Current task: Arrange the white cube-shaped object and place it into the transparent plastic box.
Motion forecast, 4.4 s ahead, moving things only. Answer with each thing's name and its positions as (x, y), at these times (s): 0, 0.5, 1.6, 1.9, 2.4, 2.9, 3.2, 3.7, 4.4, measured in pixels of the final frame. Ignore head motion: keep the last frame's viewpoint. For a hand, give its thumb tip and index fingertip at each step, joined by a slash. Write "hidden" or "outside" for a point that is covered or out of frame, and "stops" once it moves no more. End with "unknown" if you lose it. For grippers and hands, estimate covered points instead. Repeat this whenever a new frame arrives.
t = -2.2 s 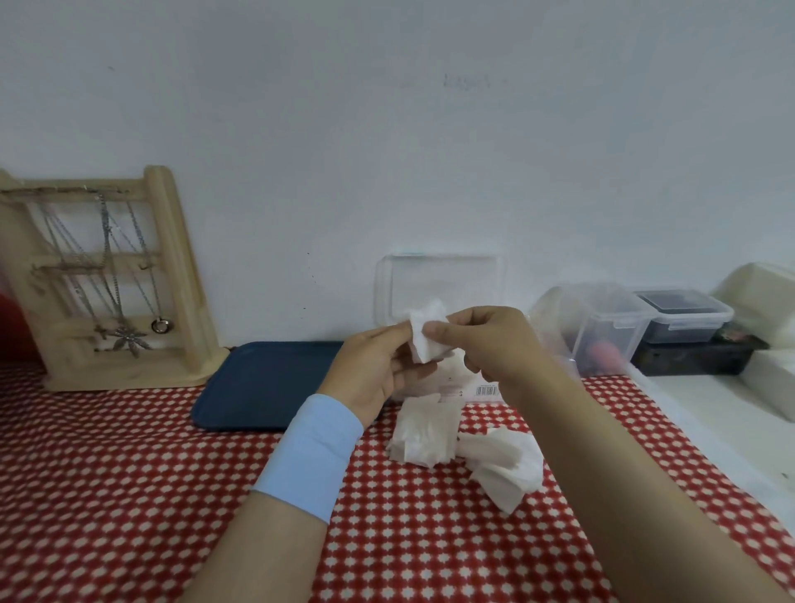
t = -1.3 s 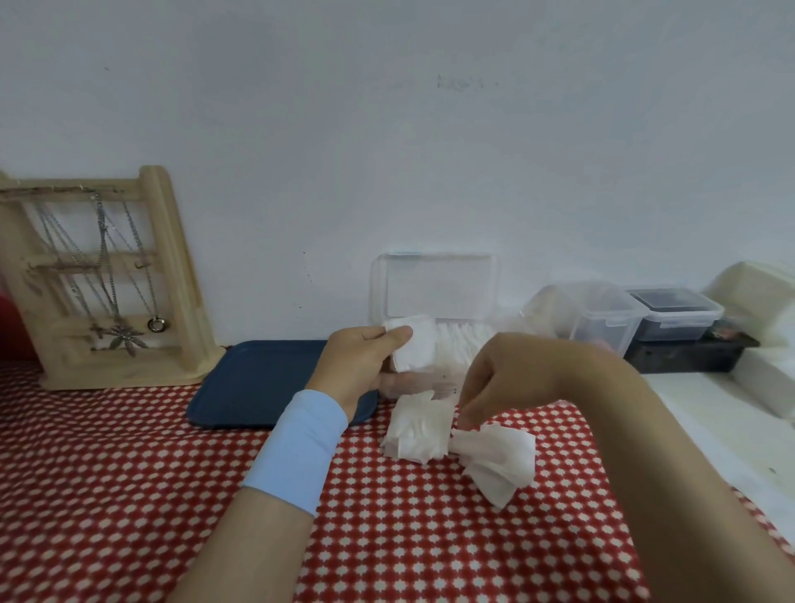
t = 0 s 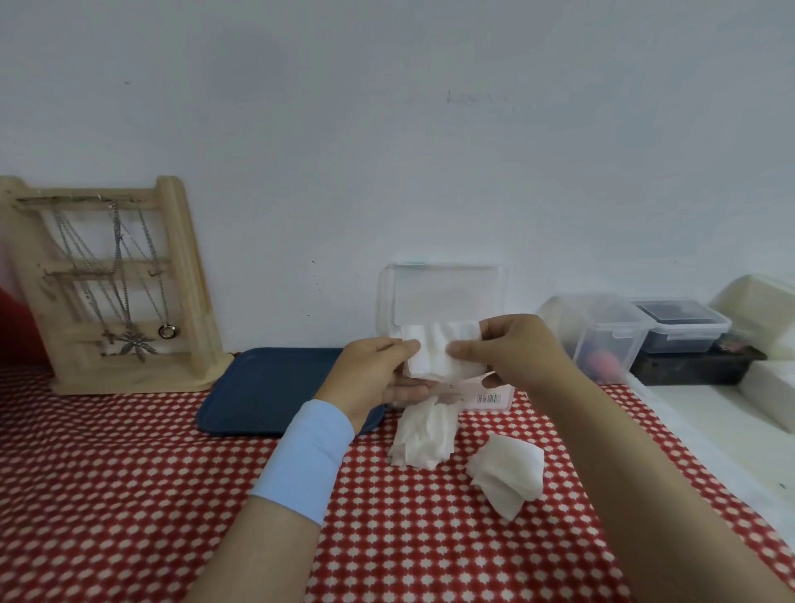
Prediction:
stack of white cotton pads: (429, 352) (441, 347) (431, 359) (427, 359) (420, 358) (421, 352) (426, 330) (432, 327) (436, 348)
bunch of white cotton pads: (508, 474) (508, 474) (508, 475) (476, 409) (462, 375) (474, 313) (445, 330) (451, 323) hidden
left hand: (420, 346)/(427, 353) (427, 347)/(441, 352) (430, 363)/(431, 352) (424, 354)/(429, 355) (427, 353)/(431, 357) (429, 357)/(425, 344) (436, 342)/(436, 327) (412, 324)/(419, 327) (416, 318)/(435, 338)
right hand: (448, 346)/(458, 349) (440, 339)/(450, 342) (504, 460)/(495, 440) (481, 396)/(474, 387) (473, 362)/(464, 365) (478, 312)/(484, 316) (447, 323)/(467, 341) (457, 317)/(466, 324) (441, 344)/(451, 342)

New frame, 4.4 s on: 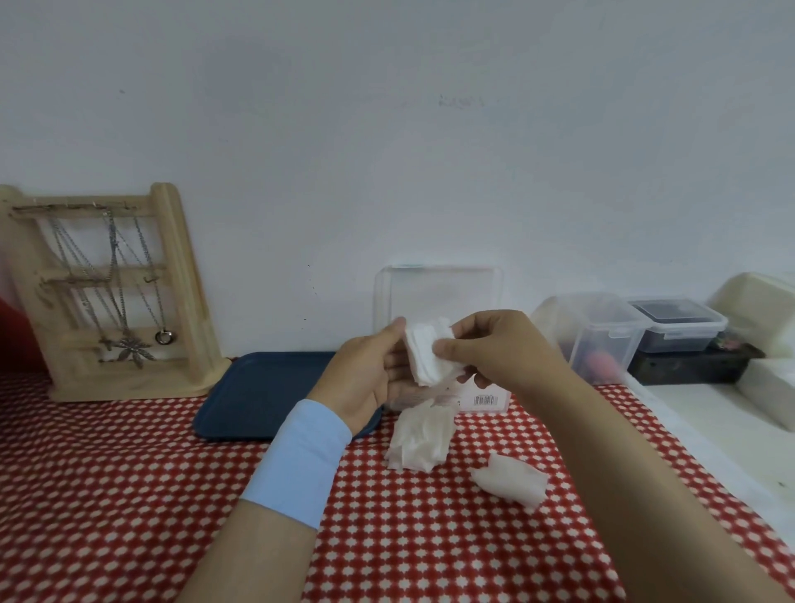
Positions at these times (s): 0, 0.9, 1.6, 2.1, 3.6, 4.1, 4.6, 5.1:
stack of white cotton pads: (431, 351) (414, 354) (433, 348) (434, 356) (447, 373) (454, 363) (465, 343) (486, 337)
thin white cotton pads: (511, 481) (476, 411) (428, 383) (428, 387) (460, 378) hidden hidden hidden
left hand: (411, 321)/(431, 340) (412, 347)/(415, 344) (420, 339)/(431, 350) (428, 322)/(436, 345) (445, 370)/(449, 365) (456, 364)/(454, 355) (450, 353)/(434, 314) (463, 360)/(455, 368)
right hand: (436, 347)/(446, 344) (470, 391)/(460, 385) (437, 344)/(441, 341) (432, 340)/(451, 333) (453, 367)/(439, 314) (448, 351)/(443, 305) (472, 338)/(464, 338) (489, 329)/(490, 337)

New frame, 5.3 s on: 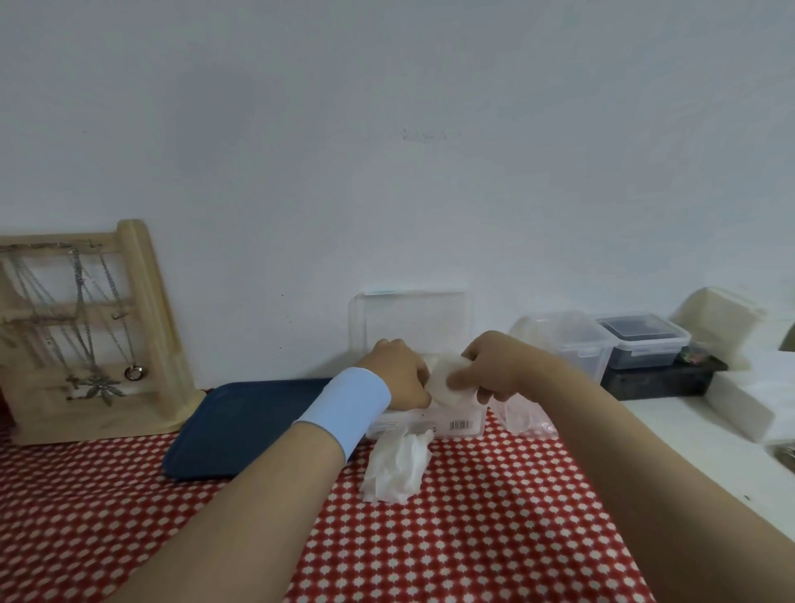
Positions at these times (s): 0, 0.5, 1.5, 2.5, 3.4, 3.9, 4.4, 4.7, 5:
loose pile of white cotton pads: (396, 466) (396, 466) (396, 466) (397, 462) (397, 480) (408, 470) (392, 398) stops
left hand: (424, 393)/(427, 385) (430, 389)/(430, 384) (403, 394)/(400, 361) (379, 445)/(389, 456) (339, 388)/(350, 389) (348, 390)/(353, 387) (368, 396)/(376, 391) (373, 394)/(384, 395) (367, 389)/(382, 392)
right hand: (452, 382)/(465, 386) (441, 399)/(457, 383) (413, 406)/(415, 378) (408, 455)/(383, 441) (406, 483)/(361, 470) (410, 465)/(389, 460) (397, 391)/(399, 392) (386, 392)/(388, 390) (382, 398)/(390, 396)

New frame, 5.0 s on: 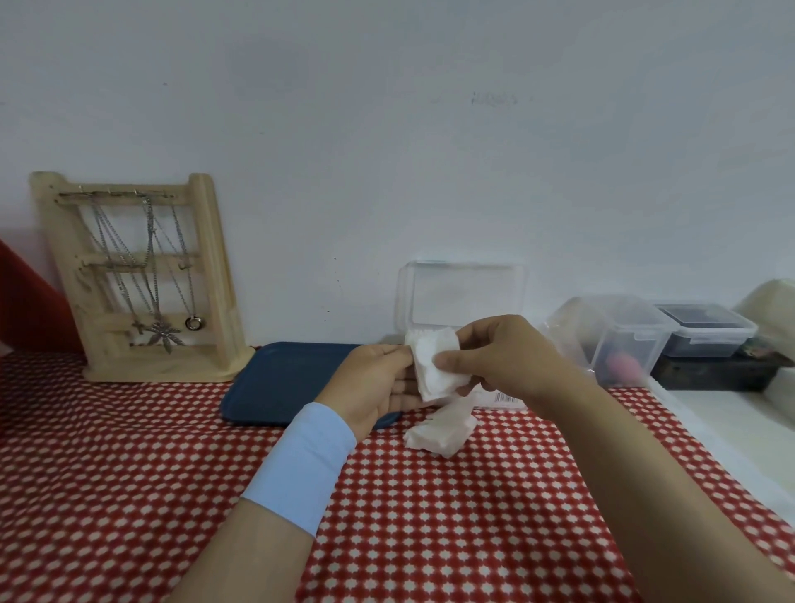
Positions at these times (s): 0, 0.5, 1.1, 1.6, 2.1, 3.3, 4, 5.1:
loose pile of white cotton pads: (437, 364) (437, 369) (404, 357) (404, 362) (438, 367) (445, 390) (440, 382) (420, 369)
left hand: (421, 352)/(434, 357) (439, 370)/(439, 359) (404, 356)/(405, 349) (397, 344)/(403, 350) (428, 344)/(435, 352) (437, 360)/(447, 369) (437, 372)/(444, 369) (395, 344)/(403, 357)
right hand: (438, 360)/(445, 359) (433, 365)/(440, 352) (476, 387)/(441, 373) (468, 357)/(450, 362) (456, 366)/(452, 339) (441, 373)/(431, 341) (437, 348)/(446, 340) (438, 365)/(439, 371)

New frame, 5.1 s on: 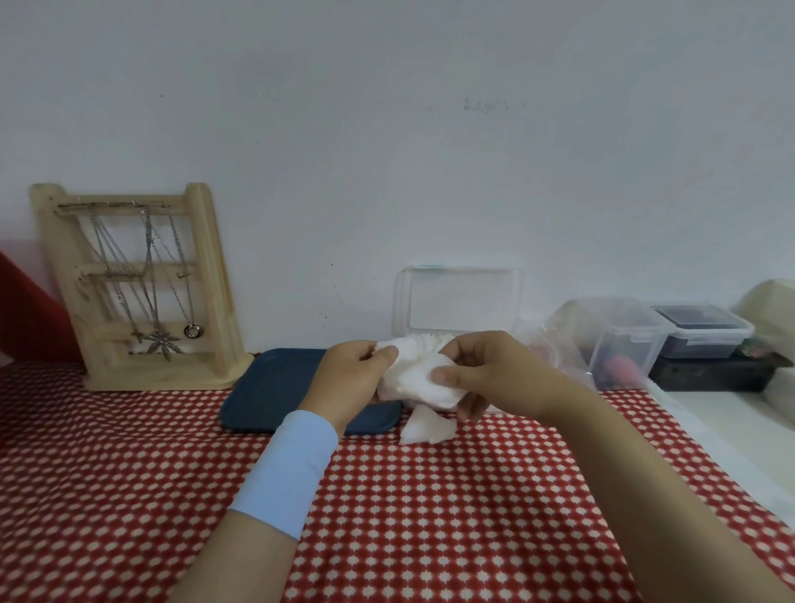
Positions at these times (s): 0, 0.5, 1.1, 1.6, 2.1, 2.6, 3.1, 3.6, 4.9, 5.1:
loose pile of white cotton pads: (417, 374) (431, 368) (434, 373) (417, 361) (431, 362) (441, 379) (432, 384) (419, 375) (447, 385) (471, 360)
single white cotton pad: hidden hidden hidden (491, 455) (491, 455) (491, 455) (491, 455) (492, 469) (454, 385) hidden
left hand: (392, 349)/(400, 362) (432, 392)/(428, 359) (433, 396)/(433, 368) (416, 384)/(412, 357) (408, 351)/(419, 353) (422, 361)/(430, 366) (437, 400)/(432, 367) (411, 366)/(415, 363) (447, 404)/(433, 357) (461, 385)/(442, 340)
right hand: (434, 370)/(435, 376) (440, 343)/(441, 344) (445, 354)/(444, 349) (460, 399)/(461, 388) (449, 350)/(455, 349) (439, 365)/(439, 347) (453, 355)/(450, 366) (474, 463)/(468, 453) (447, 376)/(440, 364) (472, 351)/(471, 353)

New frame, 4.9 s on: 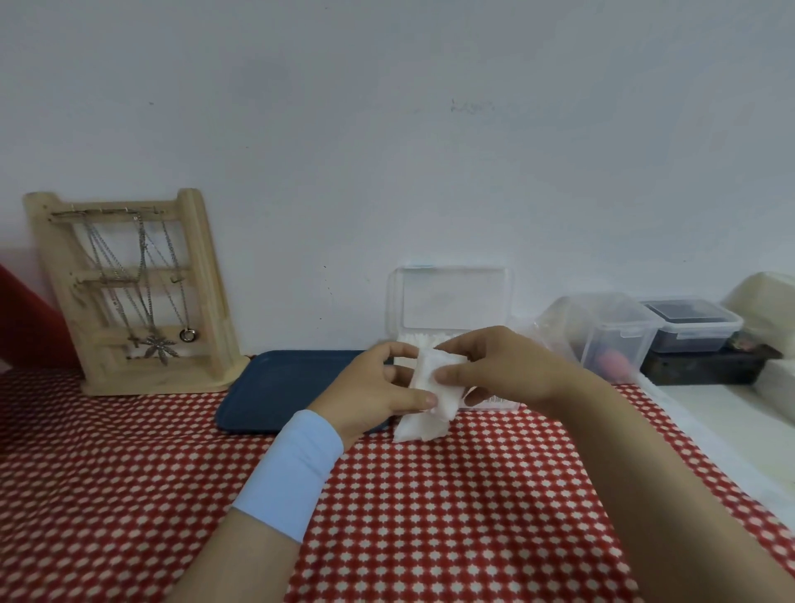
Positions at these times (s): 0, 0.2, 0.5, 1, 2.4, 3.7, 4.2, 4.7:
loose pile of white cotton pads: (437, 383) (461, 358) (515, 297) (496, 354) hidden hidden hidden hidden
white cotton pad: (420, 429) (420, 429) (420, 429) (420, 429) (420, 429) (423, 360) (424, 371) (431, 357)
left hand: (437, 402)/(424, 355) (451, 383)/(432, 339) (492, 325)/(498, 331) (476, 369)/(464, 365) (450, 364)/(449, 334) (417, 371)/(419, 359) (412, 360)/(413, 356) (415, 363)/(417, 356)
right hand: (437, 374)/(431, 363) (462, 349)/(461, 351) (516, 295)/(514, 303) (501, 358)/(518, 362) (457, 364)/(461, 353) (435, 356)/(433, 364) (437, 362)/(436, 377) (444, 338)/(440, 350)

